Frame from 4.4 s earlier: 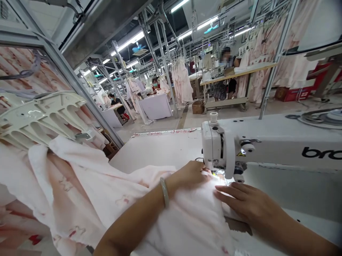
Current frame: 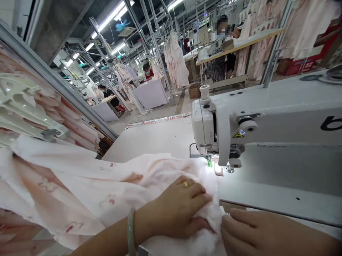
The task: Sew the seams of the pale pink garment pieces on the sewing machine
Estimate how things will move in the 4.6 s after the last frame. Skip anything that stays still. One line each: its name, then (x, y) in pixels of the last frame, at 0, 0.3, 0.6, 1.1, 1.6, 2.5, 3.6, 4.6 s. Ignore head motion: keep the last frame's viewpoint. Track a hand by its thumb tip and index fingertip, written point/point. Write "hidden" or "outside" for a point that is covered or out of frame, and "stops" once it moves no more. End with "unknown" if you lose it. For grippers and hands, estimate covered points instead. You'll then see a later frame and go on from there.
pale pink printed garment: (144, 191) (145, 188) (146, 188) (146, 182) (145, 178) (142, 178) (143, 180) (143, 181)
left hand: (211, 220)/(214, 200) (199, 190)/(205, 194) (212, 204)/(218, 207) (212, 196)/(217, 195) (216, 214)/(216, 183) (196, 175)/(204, 171) (207, 182)/(209, 183) (203, 178)/(198, 184)
right hand: (228, 251)/(231, 250) (225, 250)/(213, 243) (228, 232)/(223, 243) (226, 217)/(219, 227) (233, 218)/(212, 215) (212, 184)/(211, 183) (226, 205)/(212, 208) (225, 204)/(215, 209)

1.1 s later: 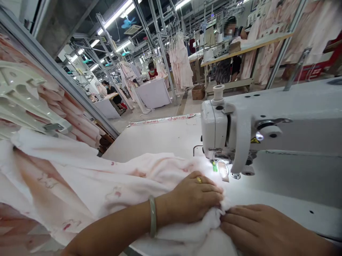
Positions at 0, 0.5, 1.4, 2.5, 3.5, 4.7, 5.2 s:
pale pink printed garment: (147, 183) (147, 180) (143, 179) (145, 181) (145, 182) (142, 181) (141, 177)
left hand: (217, 202)/(221, 201) (221, 223)/(221, 189) (200, 179)/(208, 176) (211, 188)/(214, 189) (208, 183)/(202, 189) (208, 205)/(223, 197) (205, 188)/(217, 183)
right hand: (233, 227)/(225, 236) (242, 230)/(218, 223) (217, 190)/(215, 189) (233, 214)/(216, 216) (232, 212)/(220, 217) (233, 195)/(220, 194) (231, 188)/(217, 185)

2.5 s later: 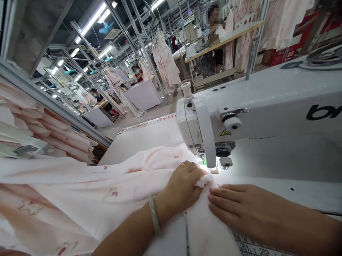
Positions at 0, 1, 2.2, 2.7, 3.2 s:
pale pink printed garment: (136, 188) (135, 190) (133, 189) (134, 184) (135, 180)
left hand: (203, 182)/(205, 183) (198, 179)/(193, 185) (201, 201)/(215, 189) (198, 183)/(208, 177) (197, 177)/(208, 170)
right hand: (223, 206)/(209, 210) (222, 204)/(212, 210) (221, 187)/(210, 187) (219, 180)/(207, 179) (217, 179)/(209, 177)

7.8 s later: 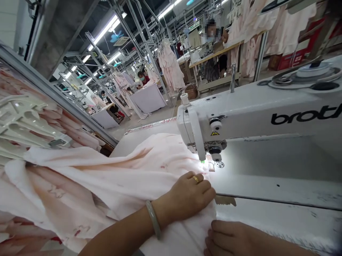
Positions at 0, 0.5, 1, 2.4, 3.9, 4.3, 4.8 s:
pale pink printed garment: (150, 178) (149, 178) (145, 176) (148, 164) (148, 161) stops
left hand: (207, 188)/(205, 193) (208, 188)/(209, 170) (203, 181)/(206, 170) (198, 174)/(201, 175) (200, 182)/(195, 185) (201, 183)/(204, 188) (199, 190)/(209, 188)

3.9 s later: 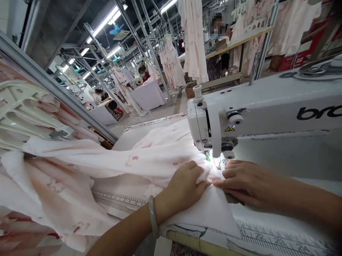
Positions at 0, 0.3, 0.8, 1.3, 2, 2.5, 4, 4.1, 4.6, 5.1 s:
left hand: (206, 180)/(201, 183) (207, 181)/(210, 186) (205, 189)/(215, 187) (203, 176)/(210, 177) (211, 170)/(209, 173) (208, 173)/(210, 172) (205, 177)/(207, 177) (203, 178)/(208, 176) (209, 179)/(203, 181) (211, 181)/(209, 186)
right hand: (221, 188)/(221, 195) (221, 189)/(232, 200) (222, 185)/(225, 193) unknown

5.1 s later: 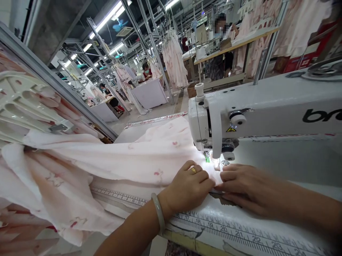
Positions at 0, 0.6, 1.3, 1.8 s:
left hand: (209, 181)/(207, 186) (206, 173)/(210, 175) (209, 179)/(209, 178) (203, 175)/(208, 173)
right hand: (220, 194)/(222, 200) (218, 187)/(213, 186) (221, 180)/(209, 175) (221, 176)/(212, 174)

